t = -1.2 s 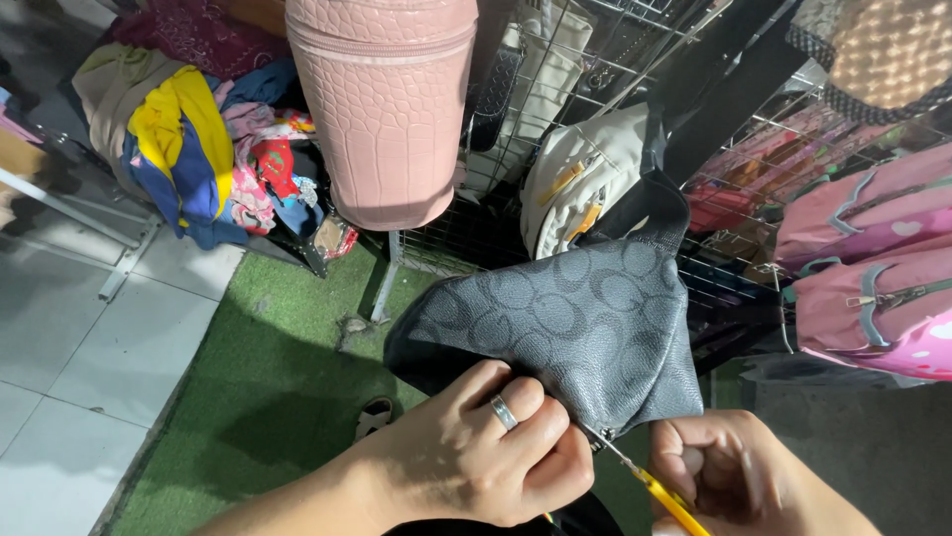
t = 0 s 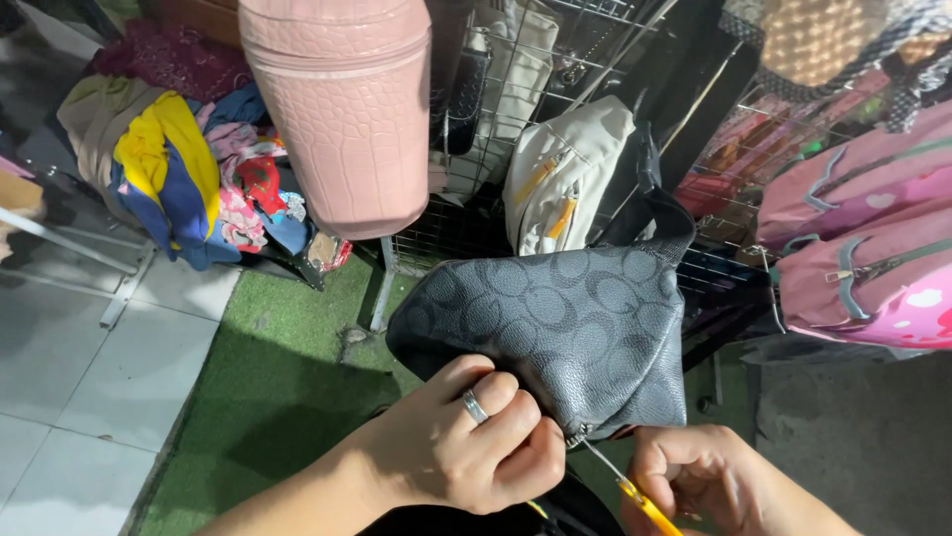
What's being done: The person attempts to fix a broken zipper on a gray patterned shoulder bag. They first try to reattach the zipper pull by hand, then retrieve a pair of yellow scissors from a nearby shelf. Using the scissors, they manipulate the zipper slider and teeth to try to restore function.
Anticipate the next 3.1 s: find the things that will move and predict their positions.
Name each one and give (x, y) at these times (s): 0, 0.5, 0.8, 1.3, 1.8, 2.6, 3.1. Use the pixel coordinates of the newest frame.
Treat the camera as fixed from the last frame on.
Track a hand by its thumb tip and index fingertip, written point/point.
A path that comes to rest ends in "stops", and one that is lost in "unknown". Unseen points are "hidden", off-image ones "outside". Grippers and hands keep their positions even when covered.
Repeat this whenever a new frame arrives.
gray patterned shoulder bag: (553, 328) (543, 308) hidden hidden hidden hidden hidden
yellow-handled scissors: (634, 494) (669, 523) outside outside hidden hidden hidden
left hand: (539, 433)/(538, 429) (545, 385)/(539, 382) unknown
right hand: (648, 530)/(673, 509) outside/(658, 485) outside outside unknown

